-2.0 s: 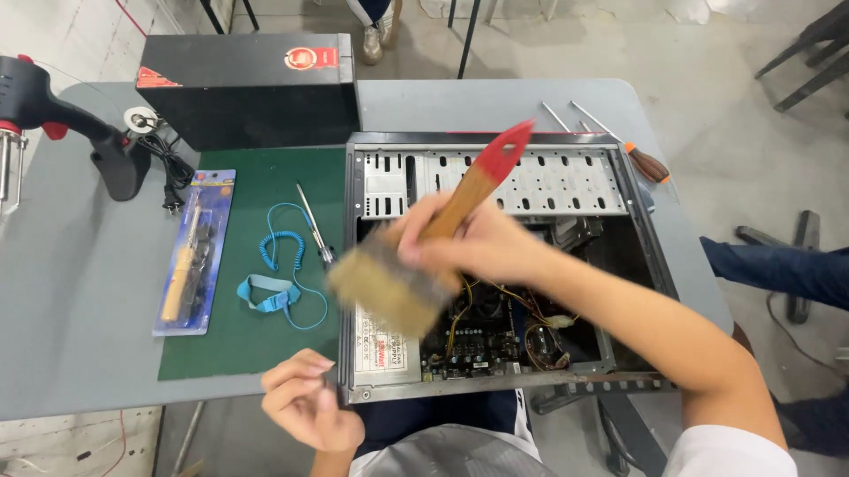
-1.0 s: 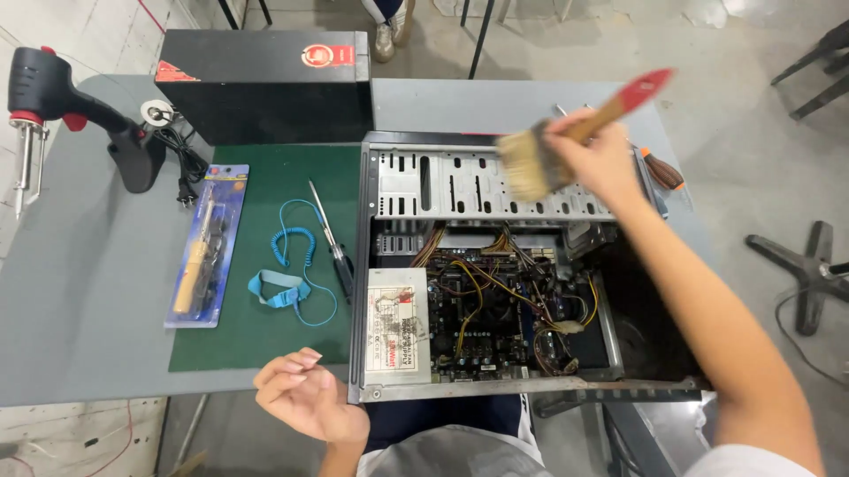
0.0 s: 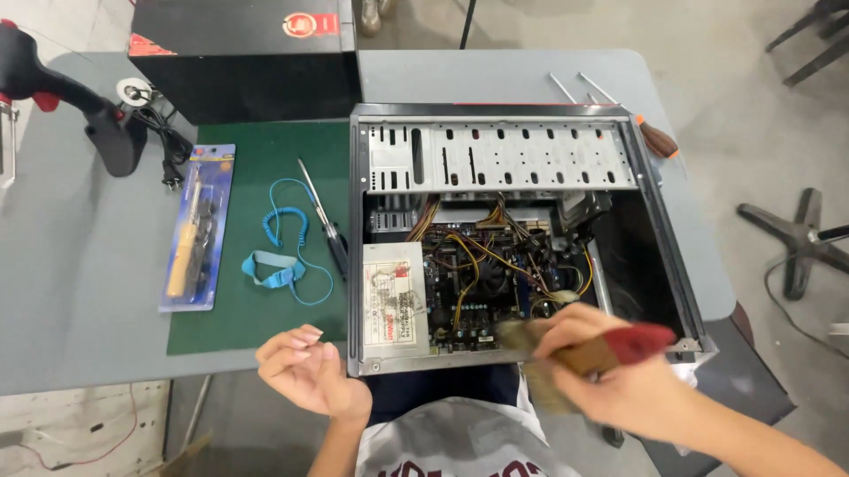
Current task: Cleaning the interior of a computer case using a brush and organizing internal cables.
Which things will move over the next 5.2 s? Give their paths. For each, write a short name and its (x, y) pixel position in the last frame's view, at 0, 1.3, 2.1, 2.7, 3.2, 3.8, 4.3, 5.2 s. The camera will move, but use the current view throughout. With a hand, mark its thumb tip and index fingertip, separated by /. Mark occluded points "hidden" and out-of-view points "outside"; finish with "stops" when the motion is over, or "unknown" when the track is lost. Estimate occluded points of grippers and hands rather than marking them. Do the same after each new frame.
wide paintbrush with red-tipped wooden handle: (577, 358) (505, 411) (667, 272) (398, 153) (391, 163) stops
black coiled SATA cable: (533, 256) (533, 256) (533, 256) hidden hidden (571, 247) (572, 249) (573, 241)
left hand: (323, 346)/(305, 357) (318, 345)/(302, 354) (319, 338)/(309, 347) (320, 338)/(310, 342) (329, 329)/(313, 339) (547, 203)/(582, 187) (600, 211)/(632, 207) (582, 209)/(613, 194)
right hand: (547, 369)/(540, 366) (468, 426)/(467, 421) (661, 263)/(654, 240) (415, 148)/(393, 134) (457, 170)/(451, 140) (588, 242)/(606, 245) (583, 228)/(596, 230) (586, 226)/(599, 241)

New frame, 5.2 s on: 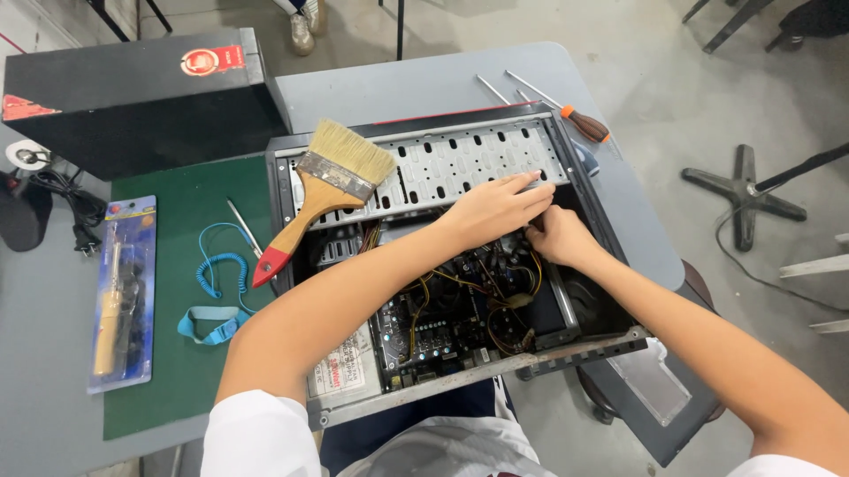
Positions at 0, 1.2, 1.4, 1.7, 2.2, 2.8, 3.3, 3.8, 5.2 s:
black coiled SATA cable: (520, 244) (522, 245) (521, 245) (521, 247) (518, 259) (508, 266) stops
left hand: (522, 212)/(546, 194) (533, 197)/(551, 195) (534, 197)/(549, 197) (534, 197)/(549, 197) (533, 210)/(553, 203) (491, 222)/(488, 220) (478, 240)/(483, 239) (478, 232)/(479, 235) (486, 234)/(487, 239)
right hand: (530, 227)/(544, 241) (533, 224)/(541, 239) (533, 226)/(542, 241) (532, 230)/(542, 249) (526, 262)/(547, 282) (525, 283)/(552, 296) stops

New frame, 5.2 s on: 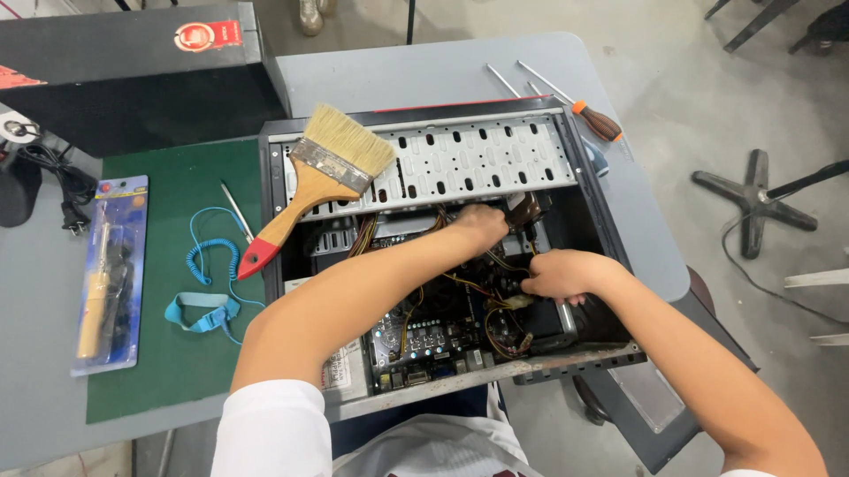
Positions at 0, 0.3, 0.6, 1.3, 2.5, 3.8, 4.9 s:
wide paintbrush with red-tipped wooden handle: (314, 184) (314, 184) (314, 184) (314, 184) (309, 190) (548, 203) (604, 251)
black coiled SATA cable: (511, 268) (510, 271) (508, 268) (502, 266) (386, 334) (432, 231) (443, 221)
left hand: (490, 231)/(490, 237) (479, 239)/(478, 234) (487, 237)/(494, 230) (492, 248)/(483, 238) (403, 361)/(378, 368) (425, 192)/(439, 231) (428, 220)/(448, 228)
right hand: (530, 287)/(549, 297) (530, 289)/(550, 297) (530, 288)/(550, 296) (523, 286)/(542, 296) (340, 243)/(281, 182) (489, 214)/(521, 162) (554, 249)/(601, 208)

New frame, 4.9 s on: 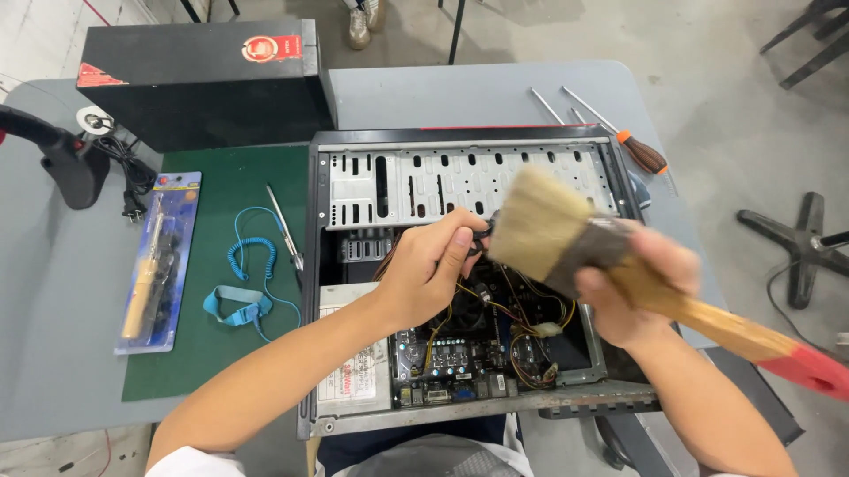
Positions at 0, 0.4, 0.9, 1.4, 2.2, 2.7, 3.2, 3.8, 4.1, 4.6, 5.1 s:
wide paintbrush with red-tipped wooden handle: (643, 282) (665, 280) (642, 281) (608, 280) (637, 293) (623, 286) (632, 289) (587, 301) (637, 306) (588, 321) (615, 323)
black coiled SATA cable: (482, 236) (490, 230) (484, 236) (476, 219) (481, 234) (476, 234) (473, 234) (462, 241) (475, 239) (478, 230) (482, 222)
left hand: (467, 234)/(485, 244) (469, 233)/(489, 240) (467, 226)/(489, 244) (455, 217)/(483, 232) (466, 220)/(479, 226) (463, 222)/(471, 224) (452, 220)/(466, 219) (443, 218)/(459, 216) (456, 217)/(465, 216) (455, 214)/(469, 217) (474, 256)/(464, 233)
right hand: (591, 275)/(646, 238) (623, 269)/(688, 238) (589, 271)/(629, 230) (560, 265)/(570, 231) (591, 279)/(644, 263) (576, 281)/(629, 245) (565, 273)/(612, 235) (528, 284)/(518, 256) (592, 296)/(633, 262) (541, 314)/(549, 282) (576, 304)/(610, 291)

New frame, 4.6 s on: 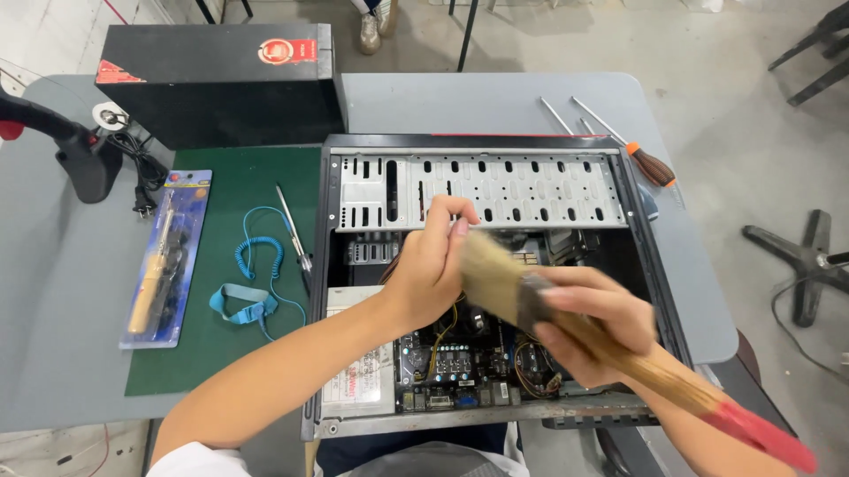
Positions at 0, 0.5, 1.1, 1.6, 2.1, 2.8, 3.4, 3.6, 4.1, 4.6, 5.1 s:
wide paintbrush with red-tipped wooden handle: (590, 334) (617, 337) (612, 327) (605, 317) (653, 301) (606, 301) (610, 325) (627, 322) (632, 314) (643, 335) (628, 329)
black coiled SATA cable: (484, 240) (487, 231) (480, 234) (483, 214) (494, 237) (472, 246) (466, 239) (484, 224) (482, 221) (490, 243) (483, 239)
left hand: (461, 223)/(475, 226) (479, 265)/(469, 242) (486, 237)/(491, 219) (483, 231)/(479, 204) (470, 233)/(493, 225) (461, 228)/(474, 212) (448, 228)/(469, 216) (471, 238)/(479, 215) (478, 243)/(473, 198) (495, 269)/(501, 227) (489, 250)/(499, 241)
right hand: (545, 326)/(554, 294) (580, 317)/(616, 306) (571, 304)/(612, 286) (556, 297)/(551, 258) (628, 288)/(648, 247) (575, 273)/(597, 237) (565, 308)/(564, 277) (577, 303)/(603, 271) (604, 289)/(622, 263) (613, 319)/(639, 295) (598, 309)/(601, 287)

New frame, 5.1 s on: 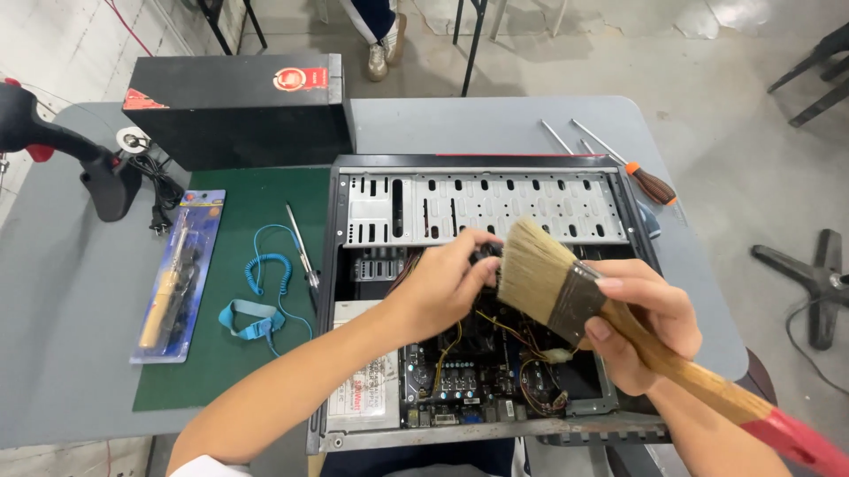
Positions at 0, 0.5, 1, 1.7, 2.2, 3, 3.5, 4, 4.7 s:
wide paintbrush with red-tipped wooden handle: (630, 338) (628, 353) (583, 341) (569, 370) (597, 371) (578, 352) (609, 353) (614, 310) (572, 334)
black coiled SATA cable: (488, 254) (483, 270) (457, 269) (468, 265) (481, 239) (476, 223) (487, 244) (487, 243) (485, 274)
left hand: (494, 264)/(504, 256) (499, 277)/(487, 265) (477, 238)/(483, 246) (452, 220)/(485, 255) (461, 225)/(479, 238) (446, 215)/(481, 217) (455, 221)/(470, 239) (472, 244)/(497, 221) (459, 236)/(461, 270)
right hand: (600, 319)/(602, 296) (607, 338)/(618, 317) (543, 322)/(532, 300) (535, 350)/(518, 326) (551, 347)/(543, 319) (534, 330)/(514, 309) (571, 335)/(549, 305) (594, 289)/(603, 255) (540, 325)/(531, 285)

